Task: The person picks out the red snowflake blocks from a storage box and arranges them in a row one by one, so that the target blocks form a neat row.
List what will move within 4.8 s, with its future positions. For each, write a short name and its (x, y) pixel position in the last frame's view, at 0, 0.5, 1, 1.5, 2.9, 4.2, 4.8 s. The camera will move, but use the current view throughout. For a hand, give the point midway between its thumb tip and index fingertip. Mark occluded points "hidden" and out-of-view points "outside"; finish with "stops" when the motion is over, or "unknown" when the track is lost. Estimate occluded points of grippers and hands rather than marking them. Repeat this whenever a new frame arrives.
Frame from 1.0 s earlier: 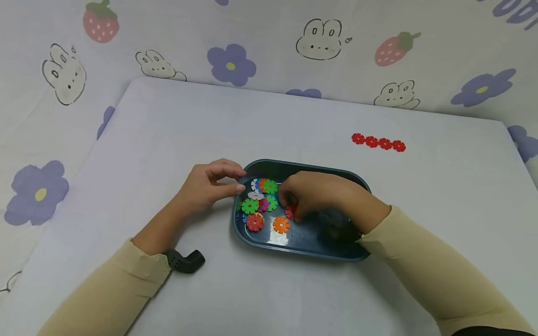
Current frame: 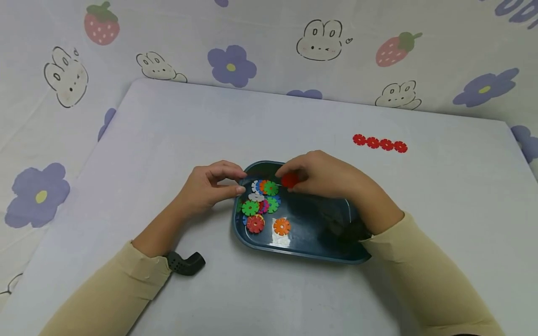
red snowflake block: (289, 180) (296, 179) (340, 144) (417, 120) (414, 149) hidden (411, 151)
right hand: (287, 183) (299, 178) (335, 143) (404, 121) (407, 150) (369, 114) (264, 187)

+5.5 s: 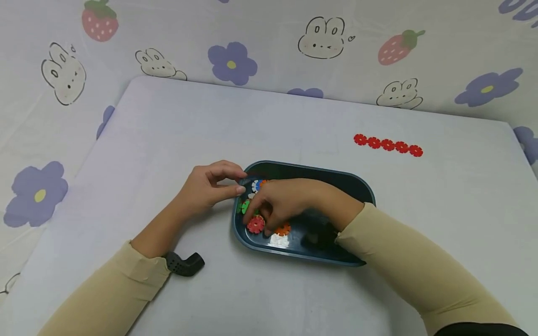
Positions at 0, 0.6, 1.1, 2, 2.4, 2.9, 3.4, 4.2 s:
red snowflake block: (256, 224) (256, 224) (256, 224) (254, 228) (254, 222) (266, 182) (341, 124) (350, 133)
right hand: (261, 224) (266, 210) (261, 217) (258, 222) (262, 217) (270, 188) (337, 130) (345, 134)

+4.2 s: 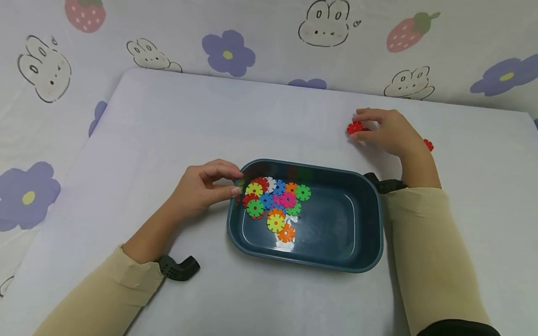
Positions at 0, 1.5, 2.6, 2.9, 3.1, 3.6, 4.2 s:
red snowflake block: hidden hidden hidden (254, 207) (255, 202) (261, 193) (259, 192)
right hand: (349, 129) (352, 124) (257, 203) (258, 208) (258, 206) (256, 194) (259, 195)

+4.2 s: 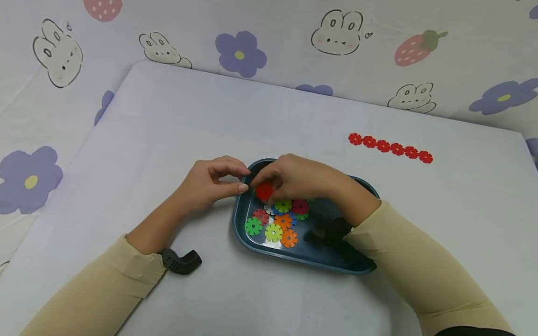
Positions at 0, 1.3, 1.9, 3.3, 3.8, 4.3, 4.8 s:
red snowflake block: (265, 191) (342, 148) (433, 122) (444, 160) (443, 160) (443, 159) (448, 164)
right hand: (264, 194) (329, 156) (413, 124) (433, 159) (432, 160) (431, 160) (427, 126)

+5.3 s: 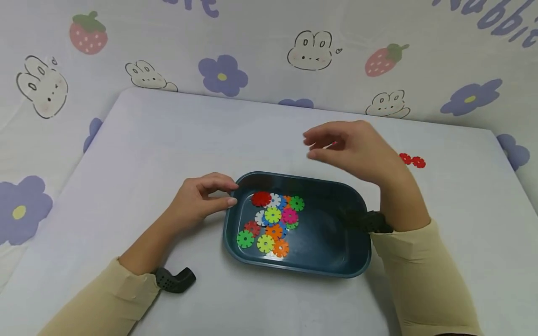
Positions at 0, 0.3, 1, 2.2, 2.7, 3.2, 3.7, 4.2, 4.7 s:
red snowflake block: (260, 199) (261, 199) hidden (256, 201) (270, 184) (322, 159) (400, 135) (437, 154) (433, 162)
right hand: (309, 150) (270, 199) (260, 206) (258, 203) (273, 189) (319, 164) (389, 139) (425, 152) (423, 159)

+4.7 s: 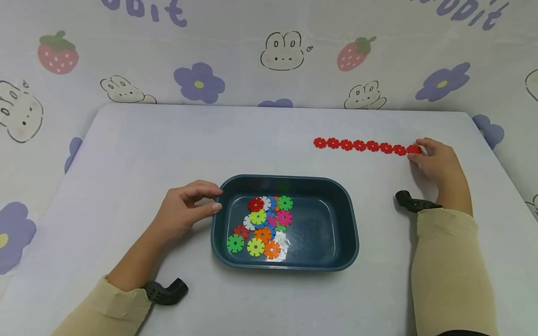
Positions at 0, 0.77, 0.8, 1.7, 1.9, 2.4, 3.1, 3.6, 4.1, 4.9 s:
red snowflake block: (414, 149) (413, 150) (413, 150) hidden hidden (412, 149) (407, 151) (401, 153) stops

